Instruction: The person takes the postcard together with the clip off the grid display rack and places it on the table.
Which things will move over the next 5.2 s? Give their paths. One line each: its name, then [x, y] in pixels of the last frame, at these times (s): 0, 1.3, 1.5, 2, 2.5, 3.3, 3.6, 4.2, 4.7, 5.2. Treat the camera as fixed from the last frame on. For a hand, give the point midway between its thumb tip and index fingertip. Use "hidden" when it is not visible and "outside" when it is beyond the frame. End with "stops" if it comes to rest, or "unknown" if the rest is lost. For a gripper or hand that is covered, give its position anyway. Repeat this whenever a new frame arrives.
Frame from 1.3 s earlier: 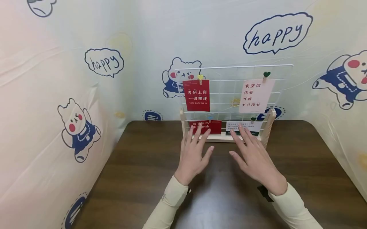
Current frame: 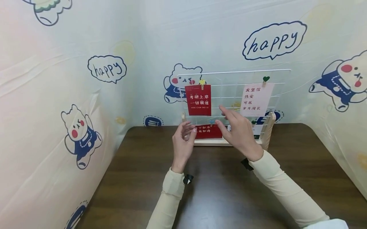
red portrait postcard: [199, 100] [199, 100] [199, 100] [199, 100] [199, 100] [199, 102] [198, 102] [198, 102] [198, 103] [194, 106]
left hand: [189, 126] [182, 112] [182, 111] [183, 110] [183, 108] [184, 111] [184, 111] [184, 111] [183, 113] [179, 117]
right hand: [212, 115] [205, 99] [204, 98] [201, 91] [197, 84] [196, 84] [196, 81] [196, 79] [195, 77] [200, 83]

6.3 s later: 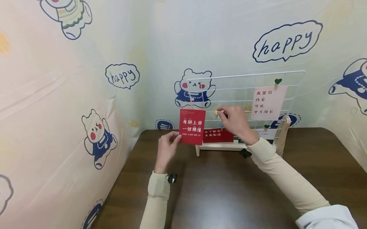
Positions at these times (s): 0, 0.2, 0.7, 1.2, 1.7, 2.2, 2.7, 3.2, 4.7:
red portrait postcard: [192, 127] [190, 130] [184, 135] [175, 143] [169, 152] [164, 162] [162, 169] [161, 173] [162, 180]
clip with yellow decoration: [217, 114] [216, 119] [211, 129] [210, 135] [205, 140] [202, 146] [202, 149] [201, 151] [202, 153]
left hand: [176, 135] [174, 138] [168, 143] [159, 151] [153, 162] [147, 171] [145, 177] [144, 182] [142, 188]
right hand: [211, 112] [210, 117] [206, 127] [205, 133] [201, 139] [198, 145] [197, 148] [197, 149] [201, 149]

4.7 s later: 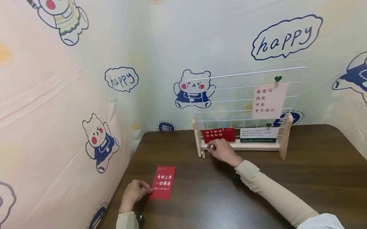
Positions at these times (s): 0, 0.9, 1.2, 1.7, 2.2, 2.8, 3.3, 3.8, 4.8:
left hand: [144, 190] [172, 156] [183, 148] [203, 137] [219, 132] [233, 123] [243, 115] [247, 112] [249, 113]
right hand: [202, 149] [210, 138] [216, 131] [223, 121] [235, 108] [253, 90] [261, 81] [267, 77] [270, 77]

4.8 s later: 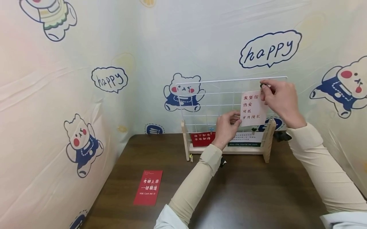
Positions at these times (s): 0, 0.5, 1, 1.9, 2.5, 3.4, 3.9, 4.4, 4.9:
pale pink postcard: [254, 108] [253, 108] [253, 110] [245, 128] [231, 140] [208, 154] [193, 161] [182, 169] [176, 176]
clip with green heart: [263, 87] [262, 86] [261, 86] [256, 94] [242, 111] [223, 132] [213, 145] [204, 150] [200, 155]
left hand: [237, 117] [237, 117] [235, 118] [226, 135] [213, 147] [191, 160] [177, 168] [165, 178] [160, 185]
right hand: [257, 83] [256, 86] [257, 85] [251, 92] [237, 109] [218, 130] [208, 142] [199, 149] [195, 153]

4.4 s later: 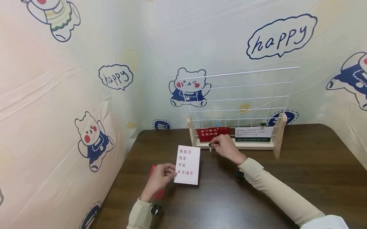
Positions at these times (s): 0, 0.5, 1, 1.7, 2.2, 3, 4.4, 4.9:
pale pink postcard: [188, 165] [183, 172] [180, 174] [178, 176] [177, 181] [178, 180] [167, 182] [167, 182]
clip with green heart: [210, 146] [206, 151] [203, 152] stops
left hand: [172, 173] [167, 180] [165, 183] [162, 185] [161, 187] [160, 183] [195, 136] [196, 136]
right hand: [206, 145] [201, 149] [199, 149] [197, 149] [197, 149] [201, 146] [211, 126] [212, 126]

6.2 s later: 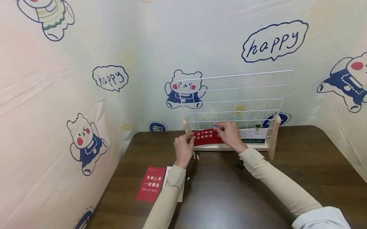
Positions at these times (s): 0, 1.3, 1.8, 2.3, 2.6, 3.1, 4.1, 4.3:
red landscape postcard: [208, 137] [207, 144] [208, 158] [207, 173] stops
clip with blue decoration: [214, 128] [215, 127] [213, 131] [208, 143] [203, 151] [202, 153] hidden hidden
left hand: [190, 135] [188, 141] [187, 153] [185, 167] [185, 171] [184, 173] [200, 148] [205, 143]
right hand: [208, 126] [208, 125] [206, 130] [201, 143] [197, 150] [196, 152] [206, 143] [210, 141]

